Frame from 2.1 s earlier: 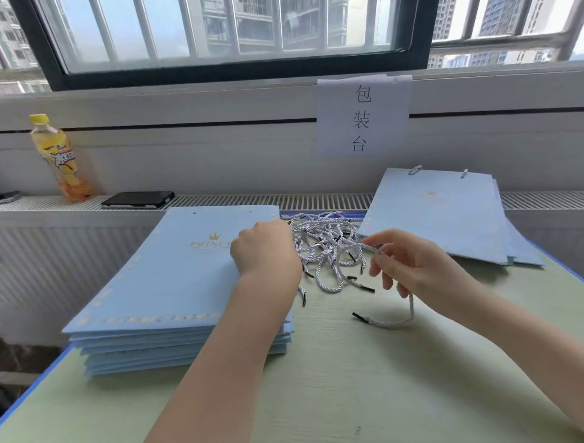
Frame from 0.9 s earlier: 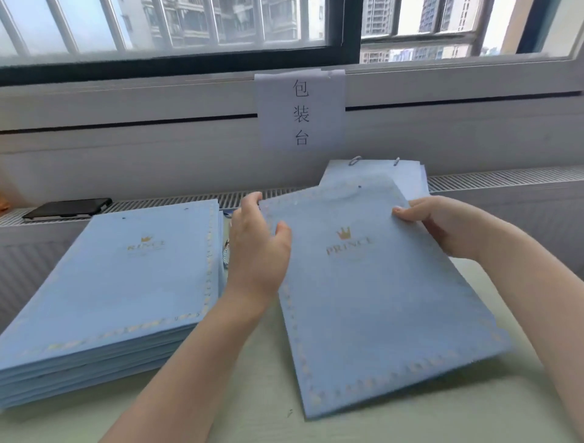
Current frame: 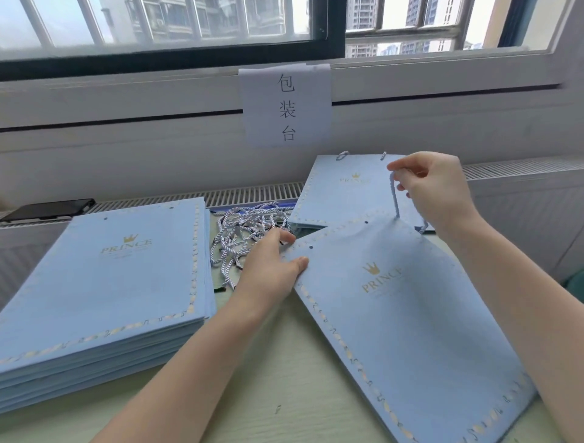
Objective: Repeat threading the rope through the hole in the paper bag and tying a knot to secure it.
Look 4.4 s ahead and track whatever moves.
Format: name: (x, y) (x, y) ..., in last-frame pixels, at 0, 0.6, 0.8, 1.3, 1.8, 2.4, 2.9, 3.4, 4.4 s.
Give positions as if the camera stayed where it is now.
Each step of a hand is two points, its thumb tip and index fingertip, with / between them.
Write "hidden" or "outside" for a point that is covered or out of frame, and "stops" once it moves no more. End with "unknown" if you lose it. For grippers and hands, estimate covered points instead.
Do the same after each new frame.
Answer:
twisted silver rope with black tips: (400, 181) (356, 180) (351, 192) (368, 166) (313, 233) (325, 235) (323, 233) (331, 240) (393, 262)
left hand: (305, 255)/(296, 235) (307, 227)/(316, 234) (327, 225)/(315, 212) (306, 216)/(322, 237) (300, 229)/(302, 237) (296, 237)/(292, 235) (297, 230)/(296, 227) (293, 227)/(294, 227) (286, 210)/(310, 221)
right hand: (398, 170)/(385, 165) (346, 176)/(335, 173) (339, 185)/(328, 186) (386, 159)/(371, 153) (304, 234)/(300, 241) (321, 231)/(314, 233) (321, 224)/(318, 229) (316, 232)/(312, 234) (312, 234)/(307, 215)

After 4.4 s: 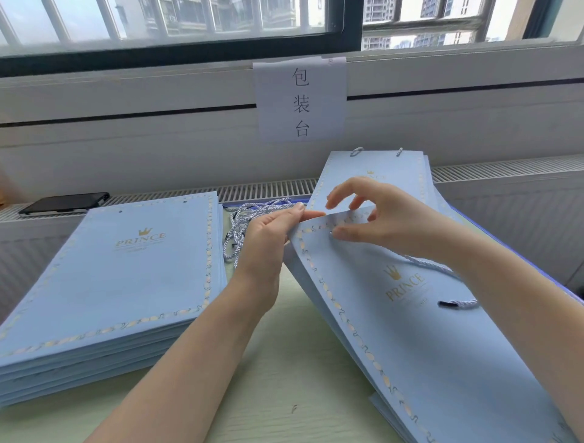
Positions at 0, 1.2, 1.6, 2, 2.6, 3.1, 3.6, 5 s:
light blue paper gift bag: (433, 329) (424, 345) (426, 342) (411, 345) (415, 343) (411, 343) (410, 342) (408, 346)
twisted silver rope with black tips: (415, 261) (390, 268) (402, 270) (358, 219) (373, 237) (372, 263) (382, 272) (374, 280)
left hand: (303, 205)/(327, 217) (311, 279)/(326, 270) (306, 267)/(318, 263) (316, 251)/(301, 274) (335, 258)/(314, 254) (318, 253)/(313, 254) (321, 249)/(324, 244) (311, 247)/(319, 251)
right hand: (330, 231)/(325, 211) (320, 242)/(315, 240) (325, 247)/(329, 242) (368, 190)/(364, 204) (357, 187)/(356, 213) (339, 220)/(328, 223) (348, 231)/(348, 234) (338, 235)/(337, 237)

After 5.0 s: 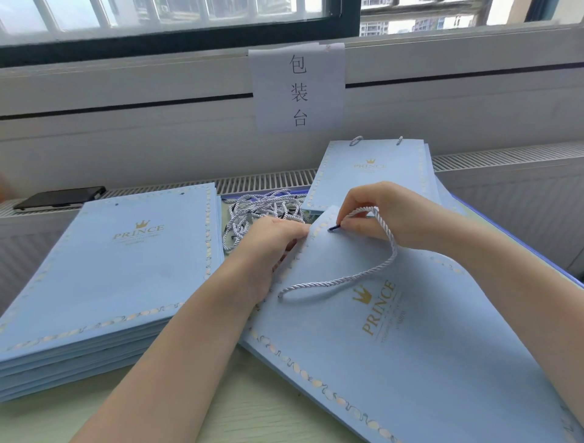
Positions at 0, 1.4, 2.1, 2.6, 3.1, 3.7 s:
light blue paper gift bag: (411, 333) (410, 337) (414, 321) (434, 286) (420, 285) (420, 285)
twisted silver rope with black tips: (376, 269) (379, 279) (373, 268) (405, 222) (401, 229) (401, 229)
left hand: (312, 237)/(320, 240) (316, 244)/(328, 238) (297, 222)/(311, 218) (288, 248)/(285, 237) (281, 218)/(282, 204) (272, 169)/(298, 158)
right hand: (339, 224)/(338, 226) (329, 229)/(325, 208) (348, 200)/(344, 189) (435, 155)/(430, 152) (417, 161)/(404, 151) (330, 206)/(317, 218)

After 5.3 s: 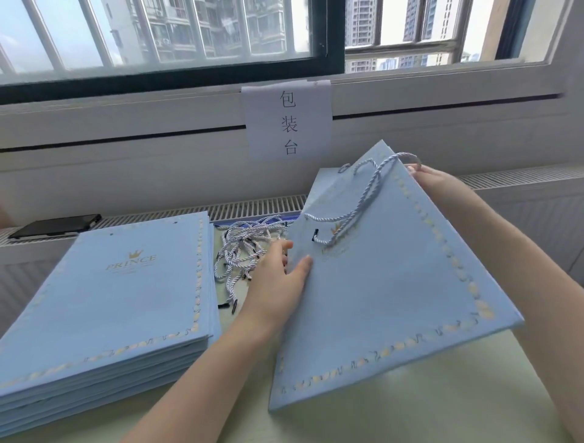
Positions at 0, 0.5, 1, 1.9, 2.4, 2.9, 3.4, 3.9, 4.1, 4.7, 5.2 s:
light blue paper gift bag: (383, 279) (400, 252) (348, 264) (428, 339) (427, 332) (422, 329) (420, 332) (421, 337) (420, 336) (419, 333) (426, 330)
twisted silver rope with black tips: (351, 212) (342, 190) hidden hidden hidden hidden hidden hidden hidden hidden hidden
twisted silver rope with black tips: (379, 174) (356, 200) (336, 222) (398, 299) (400, 296) (396, 299) (392, 297) (386, 300) (387, 301) (389, 298) (396, 299)
left hand: (309, 253)/(299, 239) (317, 230)/(327, 215) (272, 236)/(290, 238) (302, 264)/(296, 248) (303, 246)/(302, 243) (305, 240)/(300, 238) (309, 252)/(296, 251) (292, 249)/(305, 247) (299, 252)/(311, 249) (287, 236)/(299, 231) (288, 223)/(291, 265)

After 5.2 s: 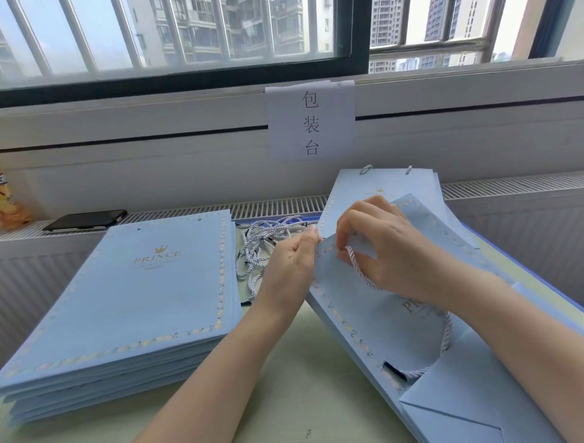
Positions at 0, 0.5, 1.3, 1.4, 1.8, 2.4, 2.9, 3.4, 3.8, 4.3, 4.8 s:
light blue paper gift bag: (461, 338) (459, 342) (460, 336) (460, 337) (460, 343) (464, 336) (445, 340) (441, 348) (441, 346) stops
twisted silver rope with black tips: (424, 304) (417, 295) (413, 292) (418, 294) (442, 298) (431, 285) (399, 274) (376, 253) (385, 221) (378, 262) (383, 285)
left hand: (313, 223)/(315, 265) (315, 222)/(300, 265) (327, 239)/(316, 277) (327, 237)/(321, 275) (306, 286)/(334, 281) (326, 267)/(340, 261) (325, 253)/(323, 276) (330, 273)/(318, 259) (319, 268)/(318, 271) (330, 263)/(318, 272) (321, 263)/(339, 267)
right hand: (340, 252)/(339, 247) (339, 251)/(338, 248) (345, 260)/(350, 268) (343, 256)/(347, 268) (339, 259)/(348, 274) (347, 249)/(356, 263) (377, 241)/(380, 242) (387, 244)/(382, 246) (409, 173)/(391, 187) (356, 210)/(357, 243) (361, 237)/(336, 239)

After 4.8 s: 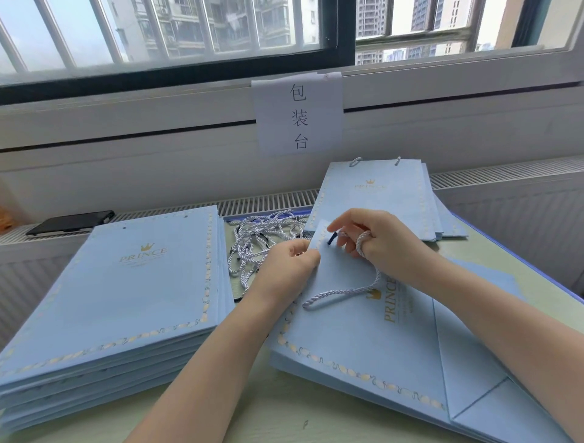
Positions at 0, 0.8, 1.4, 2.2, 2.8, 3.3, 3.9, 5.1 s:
light blue paper gift bag: (431, 329) (430, 327) (432, 323) (421, 330) (435, 311) (390, 261) (301, 211) (379, 185)
twisted silver rope with black tips: (375, 276) (379, 290) (379, 284) (386, 298) (391, 270) (374, 227) (279, 202) hidden
left hand: (314, 257)/(332, 260) (321, 260)/(330, 260) (312, 250)/(338, 247) (312, 246)/(323, 247) (283, 216)/(306, 226) (316, 243)/(320, 238) (259, 213)/(256, 212) (236, 263)/(220, 246)
right hand: (352, 229)/(328, 232) (327, 247)/(338, 242) (339, 229)/(330, 224) (328, 229)/(316, 215) (371, 195)/(364, 182) (430, 175)/(430, 160) (409, 224)/(358, 208) (392, 208)/(386, 214)

